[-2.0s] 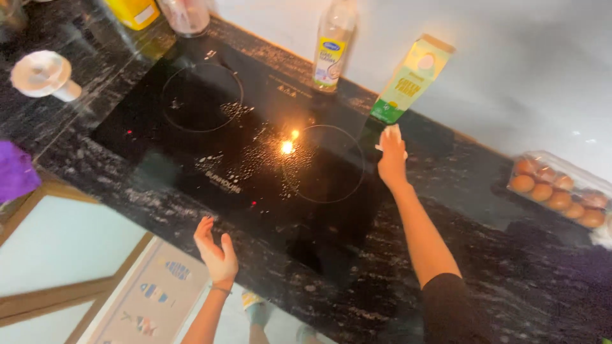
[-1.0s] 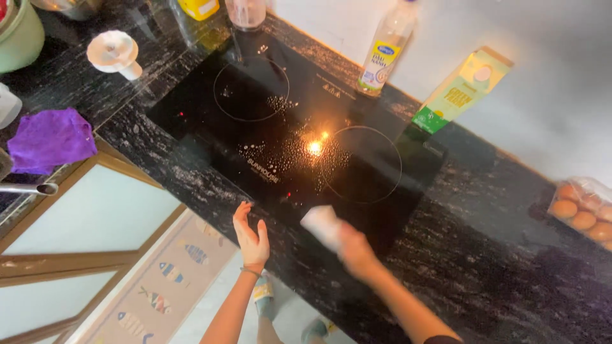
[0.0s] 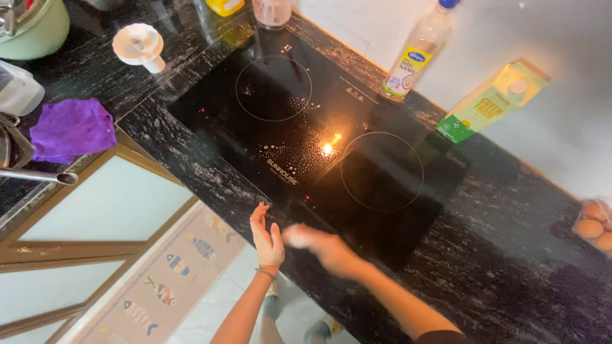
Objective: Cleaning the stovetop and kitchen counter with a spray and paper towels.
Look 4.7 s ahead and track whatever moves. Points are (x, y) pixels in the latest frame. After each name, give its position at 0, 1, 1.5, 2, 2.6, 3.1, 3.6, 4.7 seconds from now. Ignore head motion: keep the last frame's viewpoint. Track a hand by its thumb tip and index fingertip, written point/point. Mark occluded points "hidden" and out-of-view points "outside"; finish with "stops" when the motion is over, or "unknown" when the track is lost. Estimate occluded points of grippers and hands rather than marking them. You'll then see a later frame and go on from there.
white paper towel: (296, 236) (372, 154) (265, 140) (370, 100) (266, 125) (322, 82) (301, 100) (335, 73)
left hand: (272, 225)/(265, 209) (221, 193)/(205, 177) (204, 171)/(191, 153) (203, 168)/(196, 152) (202, 167)/(196, 153) (203, 165)/(199, 153) (195, 162)/(191, 152) (193, 162)/(188, 154)
right hand: (313, 242)/(295, 230) (379, 153)/(369, 145) (265, 145)/(269, 151) (369, 110)/(368, 97) (279, 135)/(268, 124) (317, 94)/(315, 87) (305, 106)/(299, 102) (334, 82)/(338, 74)

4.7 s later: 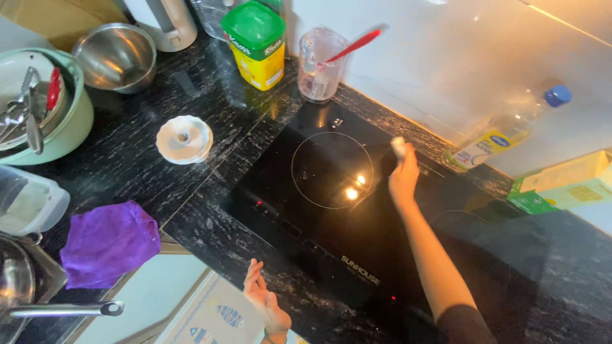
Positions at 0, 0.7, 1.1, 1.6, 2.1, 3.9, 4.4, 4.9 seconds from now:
white paper towel: (399, 146) (275, 269) (402, 146) (388, 142) (368, 132) hidden hidden (314, 207)
clear plastic cup with red spatula: (321, 65) (321, 65) (321, 65) (321, 65) (322, 69) outside outside hidden
left hand: (270, 289)/(256, 272) (261, 295)/(248, 277) (272, 255)/(254, 239) (343, 88)/(293, 55) (337, 92)/(293, 61) unknown
right hand: (399, 157)/(400, 146) (292, 258)/(270, 251) (403, 151)/(404, 142) (384, 152)/(388, 136) (365, 144)/(368, 128) unknown

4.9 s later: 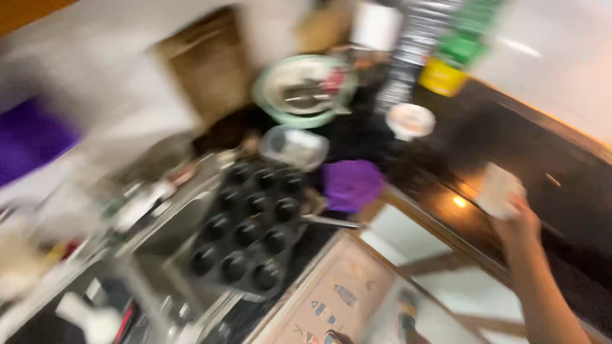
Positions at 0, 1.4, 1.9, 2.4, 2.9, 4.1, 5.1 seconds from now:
white paper towel: (498, 190) (564, 194) (466, 216) (502, 191) outside (504, 150) (524, 283)
left hand: (167, 267)/(167, 259) (418, 200)/(413, 186) (408, 200)/(403, 190) (408, 198)/(402, 188) (408, 199)/(402, 188) (405, 195)/(399, 185) (397, 199)/(392, 189)
right hand: (526, 208)/(515, 199) (558, 194)/(578, 192) (472, 228)/(459, 211) (502, 191)/(499, 191) outside (509, 153)/(509, 145) (538, 299)/(516, 281)

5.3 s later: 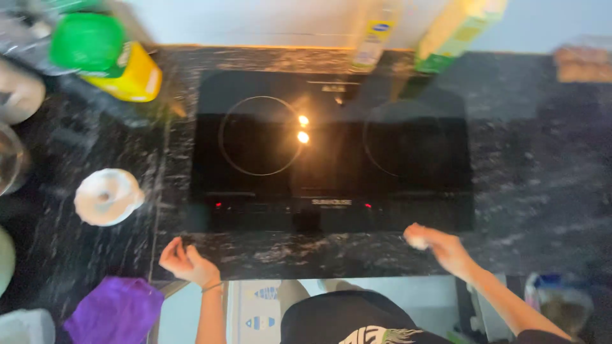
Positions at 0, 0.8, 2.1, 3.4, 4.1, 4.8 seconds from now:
white paper towel: (416, 238) (462, 237) (444, 257) (352, 231) (285, 245) (214, 246)
left hand: (190, 247)/(174, 245) (191, 240)/(177, 235) (179, 241)/(173, 234) (175, 242)/(167, 235) (166, 292)/(163, 284) (130, 294)/(79, 301)
right hand: (423, 244)/(413, 232) (458, 239)/(461, 233) (448, 260)/(454, 248) (352, 240)/(363, 224) (285, 251)/(287, 235) (224, 254)/(224, 231)

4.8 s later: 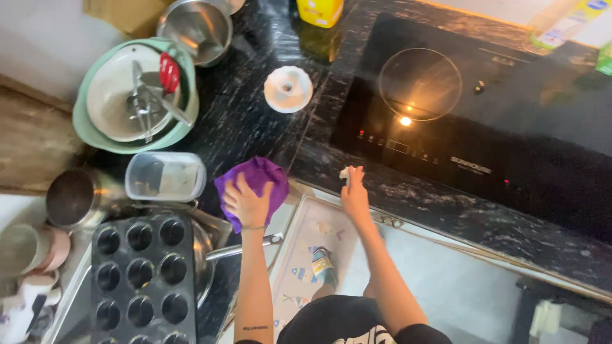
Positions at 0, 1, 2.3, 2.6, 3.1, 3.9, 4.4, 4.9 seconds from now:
white paper towel: (345, 174) (329, 166) (254, 175) (250, 208) (362, 197) (393, 68) (385, 108) (483, 107)
purple cloth: (253, 189) (237, 129) stops
left hand: (270, 185)/(239, 173) (238, 157)/(230, 154) (227, 268)/(221, 262) (260, 225)/(232, 211) (352, 196)/(358, 186) (318, 172)/(312, 162) (300, 143)/(293, 134) (350, 60)/(344, 58)
right hand: (351, 184)/(358, 165) (329, 173)/(329, 165) (254, 173)/(250, 168) (261, 207)/(249, 193) (359, 198)/(361, 194) (396, 65)/(391, 63) (391, 111)/(386, 107) (487, 103)/(487, 101)

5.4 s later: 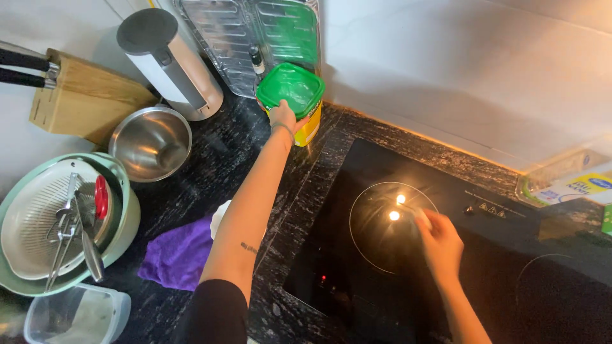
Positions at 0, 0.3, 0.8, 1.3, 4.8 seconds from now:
white paper towel: (419, 216) (355, 140) (332, 158) (344, 143) outside
yellow Knorr tub with green lid: (293, 102) (293, 107) (274, 92) (253, 105) (253, 105)
left hand: (284, 99)/(288, 101) (285, 102)/(288, 101) (272, 103)/(277, 104) (199, 266)/(189, 260) outside
right hand: (420, 219)/(424, 213) (360, 139)/(359, 134) (338, 166)/(334, 157) (346, 146)/(343, 141) outside

